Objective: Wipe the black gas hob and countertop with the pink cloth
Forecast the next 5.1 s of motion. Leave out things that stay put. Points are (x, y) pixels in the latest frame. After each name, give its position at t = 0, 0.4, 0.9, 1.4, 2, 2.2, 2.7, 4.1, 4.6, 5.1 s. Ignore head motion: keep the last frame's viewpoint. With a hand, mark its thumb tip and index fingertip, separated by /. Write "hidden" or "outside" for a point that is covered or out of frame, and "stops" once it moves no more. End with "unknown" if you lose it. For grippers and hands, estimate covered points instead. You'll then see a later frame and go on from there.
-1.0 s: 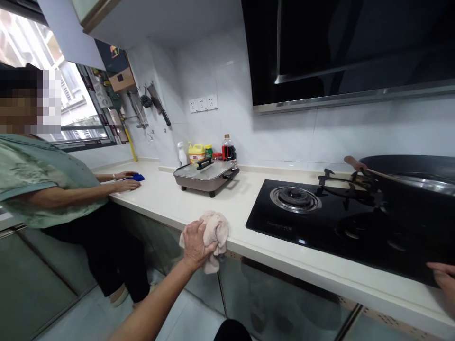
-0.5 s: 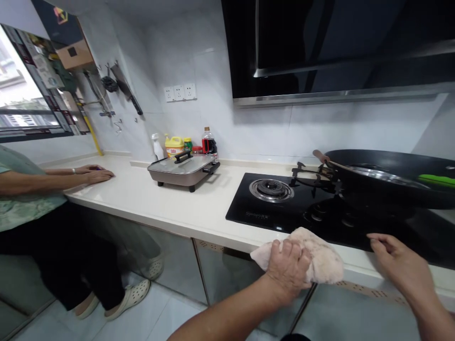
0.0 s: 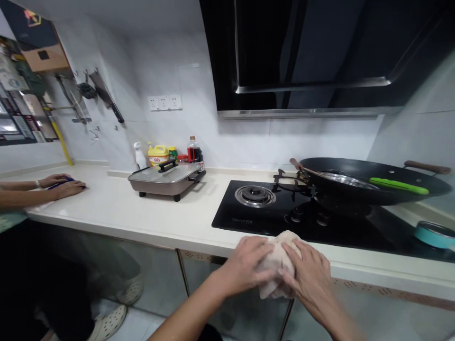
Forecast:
pink cloth: (279, 262) (246, 253) (338, 271) (370, 281) (282, 213) (266, 229) (299, 228) (287, 203) (303, 205) (286, 203)
left hand: (272, 268)/(274, 244) (235, 219)/(234, 215) (239, 224)/(236, 220) (242, 225)/(238, 220) (238, 222)/(236, 220) (238, 222)/(236, 220) (237, 221)/(236, 221) (238, 221)/(236, 222) (238, 222)/(236, 222) (237, 220)/(233, 213)
right hand: (280, 265)/(282, 244) (232, 262)/(236, 236) (338, 274)/(337, 252) (377, 279)/(361, 258) (287, 219)/(277, 199) (267, 241)/(262, 219) (288, 230)/(288, 222) (287, 200)/(286, 193) (309, 218)/(303, 202) (285, 209)/(282, 196)

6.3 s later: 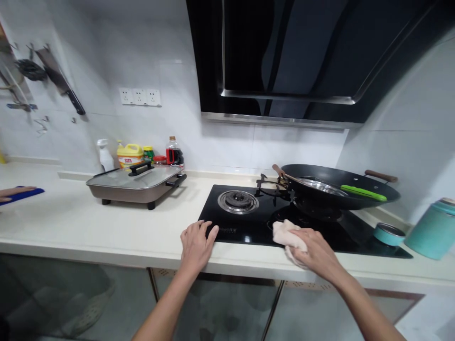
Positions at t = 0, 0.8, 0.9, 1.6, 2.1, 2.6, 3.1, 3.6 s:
pink cloth: (289, 238) (319, 222) (321, 230) (253, 223) (247, 228) (247, 233) (225, 227) (198, 226)
left hand: (214, 228)/(213, 224) (217, 230)/(215, 229) (218, 230)/(215, 229) (218, 230)/(214, 228) (219, 230)/(213, 220) (267, 253)/(262, 234) (228, 234)/(224, 217) (209, 227)/(201, 224)
right hand: (294, 248)/(288, 233) (316, 224)/(320, 214) (317, 235)/(322, 225) (243, 225)/(248, 215) (242, 235)/(245, 218) (364, 240)/(358, 246) (374, 232)/(412, 237) unknown

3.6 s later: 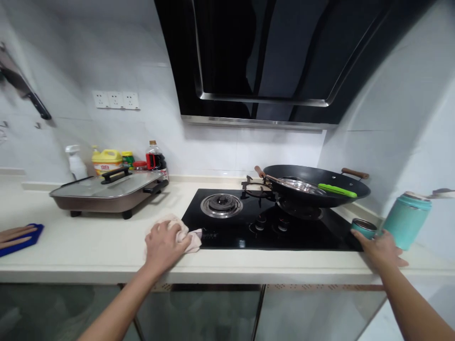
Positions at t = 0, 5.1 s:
pink cloth: (176, 235) (148, 263)
left hand: (187, 236)/(180, 232) (164, 264)/(161, 253)

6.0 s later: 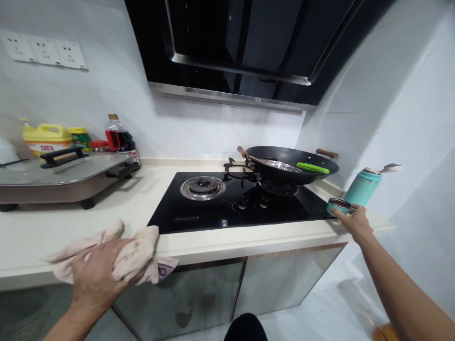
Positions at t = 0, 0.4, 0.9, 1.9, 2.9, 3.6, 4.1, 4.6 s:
pink cloth: (119, 256) (122, 258) (163, 257) (184, 268) (80, 307) (138, 214) (138, 249) (135, 251)
left hand: (138, 255)/(133, 242) (139, 257)/(133, 244) (181, 262)/(172, 243) (170, 263)/(164, 228) (24, 304)/(5, 289) (30, 190)/(38, 189) (12, 306)/(47, 283) (2, 314)/(37, 288)
right hand: (330, 206)/(348, 206) (326, 203)/(343, 203) (323, 210)/(325, 205) (195, 260)/(199, 253) (134, 270)/(149, 256) (176, 185)/(176, 183) (190, 250)/(180, 248) (179, 264)/(164, 260)

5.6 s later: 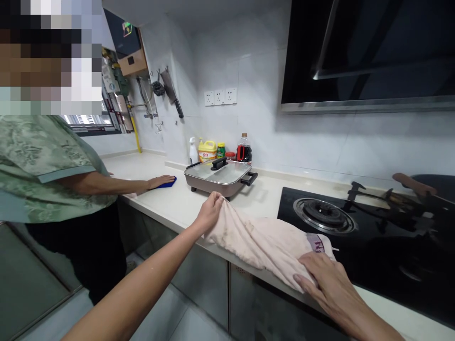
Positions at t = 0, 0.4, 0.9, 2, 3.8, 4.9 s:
pink cloth: (264, 243) (271, 242) (272, 240) (270, 234) (209, 213) (253, 262)
left hand: (221, 199)/(222, 202) (225, 205)/(226, 207) (227, 206)/(229, 205) (233, 210)/(229, 209) (221, 211)/(217, 204) (264, 291)/(262, 261)
right hand: (298, 276)/(296, 268) (315, 242)/(313, 241) (320, 241)/(324, 242) (360, 272)/(357, 263) (359, 282)/(357, 274) unknown

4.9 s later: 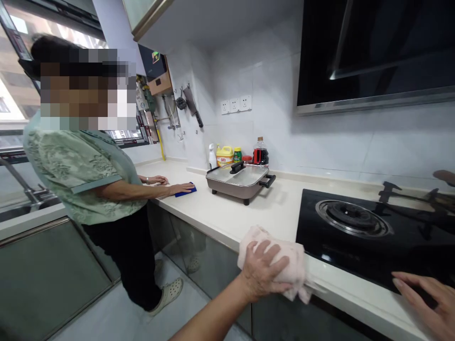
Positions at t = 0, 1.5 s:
pink cloth: (276, 260) (326, 283)
left hand: (288, 289)/(285, 260) outside/(372, 294)

